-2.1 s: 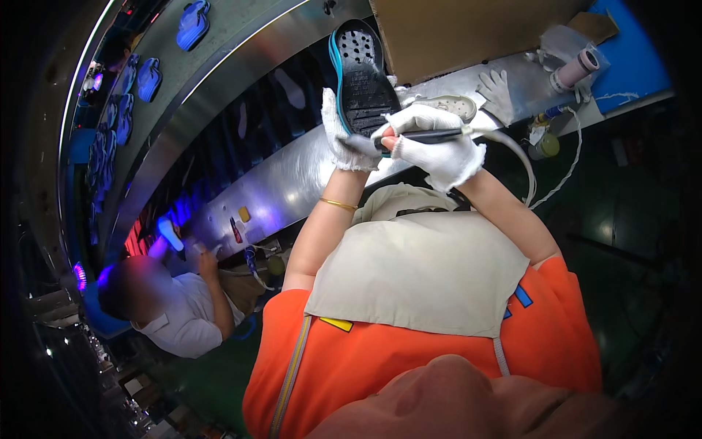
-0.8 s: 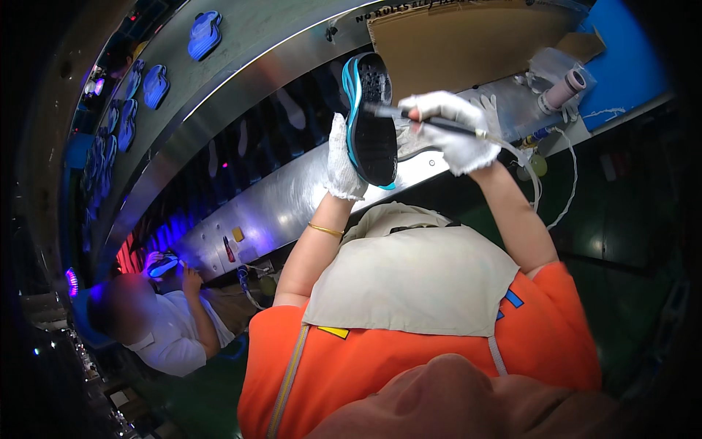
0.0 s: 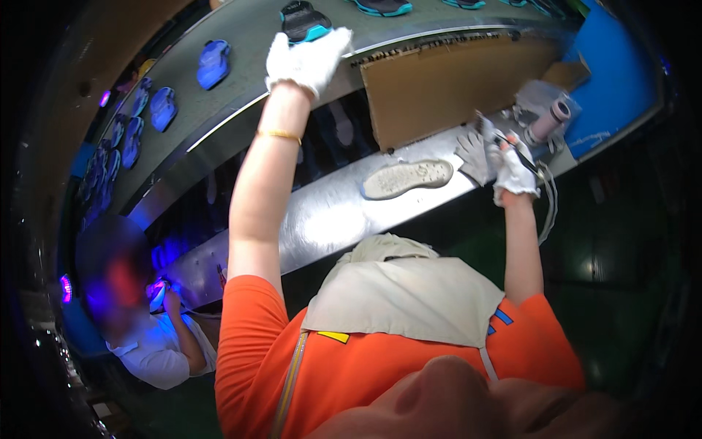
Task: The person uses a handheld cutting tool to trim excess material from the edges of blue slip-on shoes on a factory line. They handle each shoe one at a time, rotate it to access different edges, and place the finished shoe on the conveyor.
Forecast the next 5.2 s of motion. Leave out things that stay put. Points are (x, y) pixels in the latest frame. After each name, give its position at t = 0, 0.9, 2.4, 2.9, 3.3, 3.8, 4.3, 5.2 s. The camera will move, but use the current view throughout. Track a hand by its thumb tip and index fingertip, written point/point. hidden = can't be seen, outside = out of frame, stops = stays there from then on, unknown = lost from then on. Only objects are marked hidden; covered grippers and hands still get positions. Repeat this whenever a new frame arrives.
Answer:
black-handled tool with hose: (513, 150) (468, 161) (413, 154) (395, 187) (394, 203) (405, 208) (397, 192) (392, 191)
black and teal shoe sole: (305, 22) hidden hidden (401, 6) (401, 6) (401, 6) (401, 6) hidden
blue shoe sole: (213, 64) (220, 93) (373, 192) (372, 199) (364, 206) (363, 193) (327, 180) (333, 151)
left hand: (311, 31)/(332, 23) (219, 74)/(199, 70) (317, 170)/(358, 151) (327, 172)/(364, 160) (319, 169)/(362, 163) (326, 184)/(367, 173) (280, 195)/(344, 157) (284, 150)/(347, 123)
right hand: (507, 145)/(511, 138) (458, 160)/(459, 152) (391, 162)/(395, 148) (382, 191)/(384, 176) (385, 208)/(385, 196) (396, 210)/(398, 202) (381, 201)/(384, 196) (381, 209)/(374, 200)

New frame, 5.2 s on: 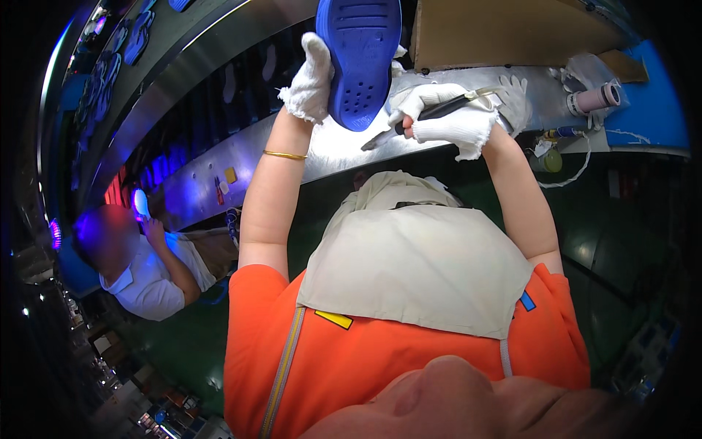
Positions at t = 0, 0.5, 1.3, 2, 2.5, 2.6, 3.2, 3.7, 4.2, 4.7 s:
black-handled tool with hose: (426, 115) (436, 100) (453, 81) (440, 90) (429, 116) (439, 101) (425, 122) (432, 111) (426, 115) (443, 109)
blue shoe sole: (361, 57) (356, 64) (310, 55) (381, 87) (354, 73) (360, 76) (362, 46) (367, 44) (395, 51) (414, 90)
left hand: (297, 49)/(381, 29) (339, 11)/(382, 38) (247, 44)/(312, 22) (320, 62)/(381, 50) (295, 60)/(362, 42) (292, 65)/(364, 41) (302, 62)/(367, 35) (312, 46)/(381, 36) (349, 30)/(400, 42) (405, 50)/(422, 78)
right hand: (410, 133)/(403, 121) (406, 120)/(402, 112) (431, 92)/(433, 82) (416, 96)/(416, 82) (403, 119)/(403, 109) (413, 105)/(413, 95) (403, 124)/(401, 113) (413, 122)/(407, 112) (410, 127)/(408, 117) (434, 125)/(431, 114)

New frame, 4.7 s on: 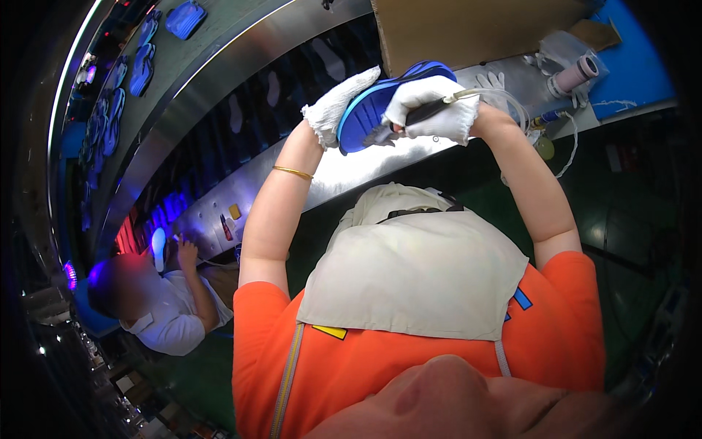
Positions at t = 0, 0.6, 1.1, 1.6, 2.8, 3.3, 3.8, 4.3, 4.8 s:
black-handled tool with hose: (417, 116) (414, 133) (418, 94) (415, 80) (490, 103) (458, 97) (456, 83) (413, 98) (403, 141)
blue shoe sole: (386, 103) (353, 75) (357, 88) (368, 91) outside outside outside outside hidden
blue shoe sole: (184, 20) (184, 20) (184, 20) (184, 20) (184, 20) (209, 32) (249, 80) (381, 144) (369, 135)
left hand: (372, 67)/(394, 90) (311, 78)/(362, 66) (316, 96)/(356, 76) (331, 94)/(370, 79) outside (193, 18)/(180, 13) (263, 71)/(267, 48) (311, 111)/(364, 88) (310, 99)/(366, 85)
right hand: (411, 133)/(406, 123) (393, 143)/(390, 138) (391, 98)/(389, 91) (394, 73)/(396, 67) (469, 102)/(473, 89) (440, 104)/(445, 91) (441, 89)/(441, 69) (393, 105)/(396, 90) (388, 141)/(386, 127)

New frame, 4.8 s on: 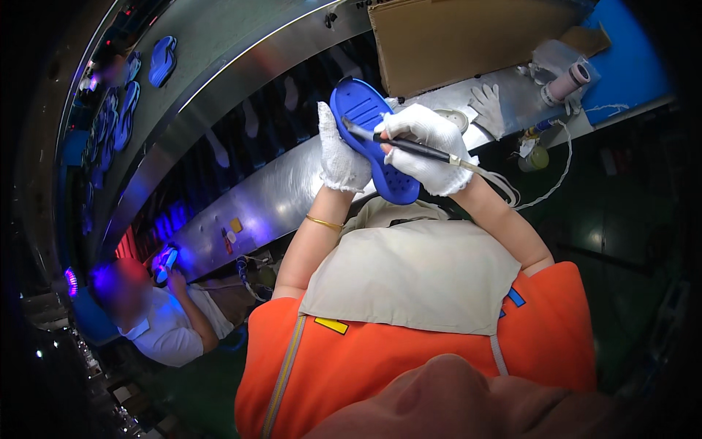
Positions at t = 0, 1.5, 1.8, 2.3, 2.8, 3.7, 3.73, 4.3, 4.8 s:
black-handled tool with hose: (406, 145) (396, 140) (398, 148) (385, 137) (398, 131) (394, 113) (388, 114) (391, 138) (391, 133)
blue shoe sole: (373, 140) (305, 101) (330, 101) (331, 111) (314, 107) (348, 128) (347, 128) (326, 119) (320, 91)
left hand: (315, 106)/(369, 93) (252, 127)/(338, 79) (288, 101)/(348, 87) (311, 76)/(347, 87) (280, 86)/(321, 83) (297, 117)/(347, 97) (296, 116)/(348, 96) (277, 116)/(332, 90) (271, 117)/(325, 78)
right hand: (391, 146)/(390, 132) (380, 151)/(379, 140) (384, 168)/(381, 156) (380, 155)/(375, 147) (396, 141)/(391, 135) (374, 124)/(371, 112) (372, 124)/(369, 113) (370, 148)/(368, 138) (372, 146)/(369, 136)

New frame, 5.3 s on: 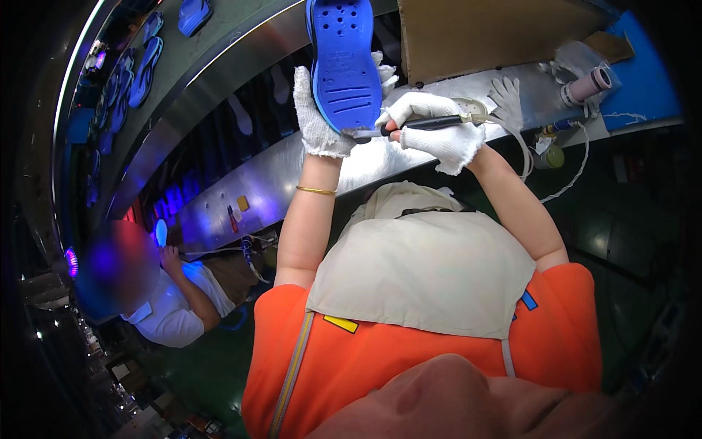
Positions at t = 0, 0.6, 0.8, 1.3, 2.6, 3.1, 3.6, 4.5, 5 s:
black-handled tool with hose: (412, 125) (409, 127) (428, 110) (418, 106) (431, 99) (494, 63) (464, 94) (460, 105) (408, 97)
blue shoe sole: (346, 64) (382, 75) (389, 92) (375, 77) (366, 95) outside outside outside hidden
blue shoe sole: (194, 14) (194, 14) (194, 14) (194, 14) (194, 14) (194, 14) (194, 14) (195, 37) (364, 136)
left hand: (297, 69)/(357, 48) (346, 52)/(376, 65) (374, 59)/(392, 78) (332, 65)/(384, 64) (330, 95)/(370, 84) outside outside (179, 26)/(191, 16) (297, 119)/(352, 91)
right hand: (397, 138)/(394, 130) (402, 141)/(393, 132) (414, 132)/(409, 123) (413, 121)/(406, 114) (415, 114)/(410, 102) (477, 68)/(483, 52) (453, 99)/(458, 84) (447, 110)/(449, 97) (391, 108)/(391, 92)

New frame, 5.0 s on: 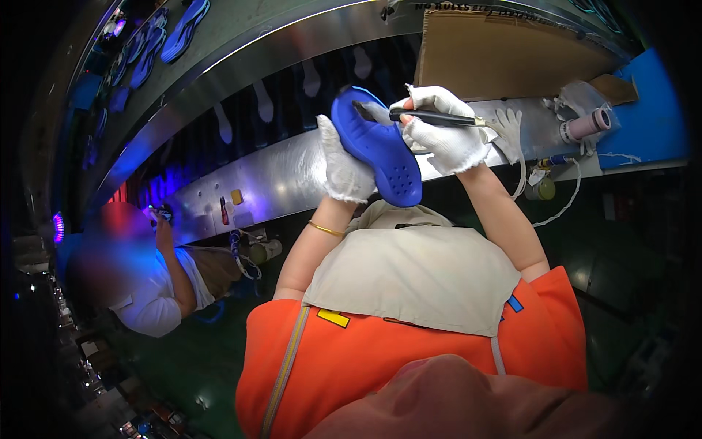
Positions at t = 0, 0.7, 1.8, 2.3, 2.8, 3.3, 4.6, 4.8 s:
black-handled tool with hose: (422, 115) (413, 158) (415, 142) (411, 153) (412, 148) (406, 135) (406, 155) (401, 158)
blue shoe sole: (376, 146) (376, 156) (325, 106) (347, 96) (352, 111) (342, 112) (359, 123) (350, 115)
left hand: (312, 120)/(367, 101) (323, 117)/(372, 113) (271, 125)/(357, 79) (296, 106)/(372, 80) (339, 77)/(368, 92) (331, 75)/(358, 85) (311, 108)/(375, 94) (303, 103)/(363, 87)
right hand: (406, 123)/(407, 108) (398, 163)/(396, 150) (396, 150)/(399, 144) (397, 170)/(394, 160) (399, 164)/(391, 156) (400, 151)/(395, 145) (391, 161)/(390, 145) (392, 164)/(391, 151)

